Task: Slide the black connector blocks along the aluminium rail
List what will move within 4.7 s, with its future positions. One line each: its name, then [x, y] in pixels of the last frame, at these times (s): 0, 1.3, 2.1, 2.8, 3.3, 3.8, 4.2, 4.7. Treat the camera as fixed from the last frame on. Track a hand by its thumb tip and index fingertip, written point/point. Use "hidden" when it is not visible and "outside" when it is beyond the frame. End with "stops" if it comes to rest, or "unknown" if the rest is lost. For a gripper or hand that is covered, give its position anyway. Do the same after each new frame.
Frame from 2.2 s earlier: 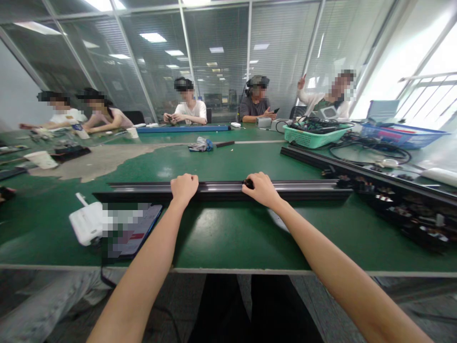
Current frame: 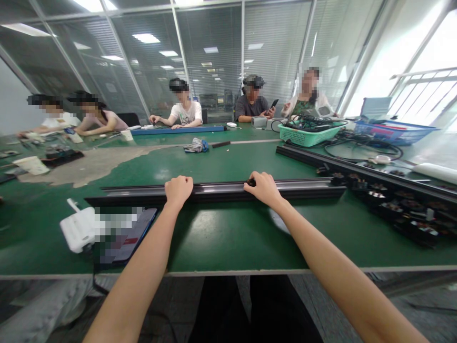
small black connector block: [251, 182] [256, 182] [257, 182] [262, 182] [266, 181] stops
right hand: [246, 184]/[250, 182] [251, 184]/[255, 181] [250, 183]/[256, 180] [255, 182]/[260, 182] [260, 181]/[265, 181] stops

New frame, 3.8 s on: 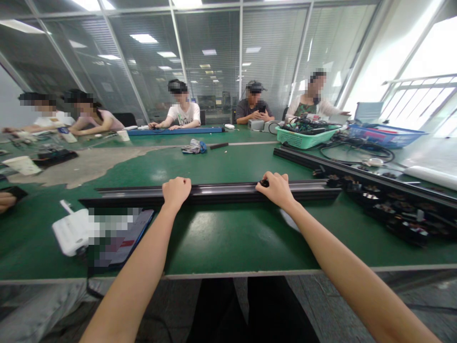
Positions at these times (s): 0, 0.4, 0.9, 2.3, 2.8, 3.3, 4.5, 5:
small black connector block: [265, 183] [266, 182] [266, 182] [270, 182] [271, 182] [273, 181] [279, 181] [281, 183]
right hand: [259, 183]/[264, 183] [259, 183]/[264, 184] [260, 183]/[265, 183] [264, 183]/[270, 182] [266, 183]/[271, 182] [268, 182]/[274, 182] [272, 183]/[280, 181] [273, 184]/[279, 182]

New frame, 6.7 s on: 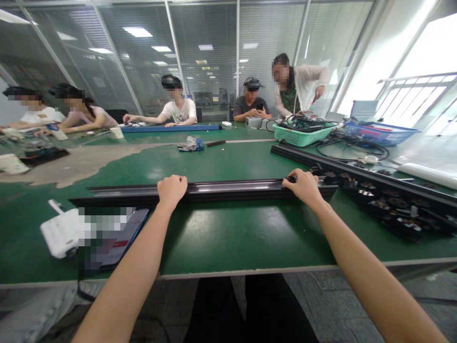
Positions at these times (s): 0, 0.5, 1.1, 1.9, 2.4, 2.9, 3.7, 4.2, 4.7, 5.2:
small black connector block: [291, 179] [295, 178] [298, 178] [303, 177] [307, 176] [311, 176] [314, 179] [319, 178] [325, 178] [334, 178]
right hand: [285, 180]/[289, 180] [287, 180]/[293, 179] [291, 179]/[296, 179] [295, 179]/[301, 179] [300, 179]/[307, 179] [303, 179]/[311, 178] [305, 180]/[310, 178] [310, 179]/[315, 177] [315, 179]/[320, 177] [326, 179]/[331, 177]

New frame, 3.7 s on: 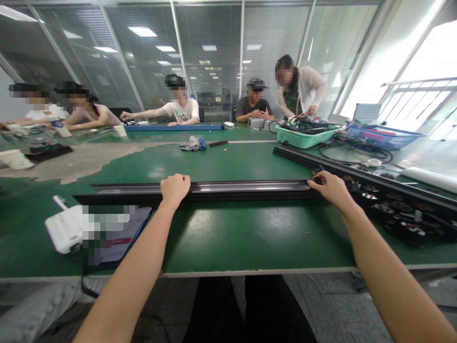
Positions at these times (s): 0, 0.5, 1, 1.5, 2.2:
small black connector block: [318, 180] [323, 180] [328, 179] [338, 180] hidden
right hand: [308, 182]/[313, 179] [314, 181]/[319, 178] [318, 180]/[324, 179] [329, 181]/[334, 179] [344, 175]/[343, 176]

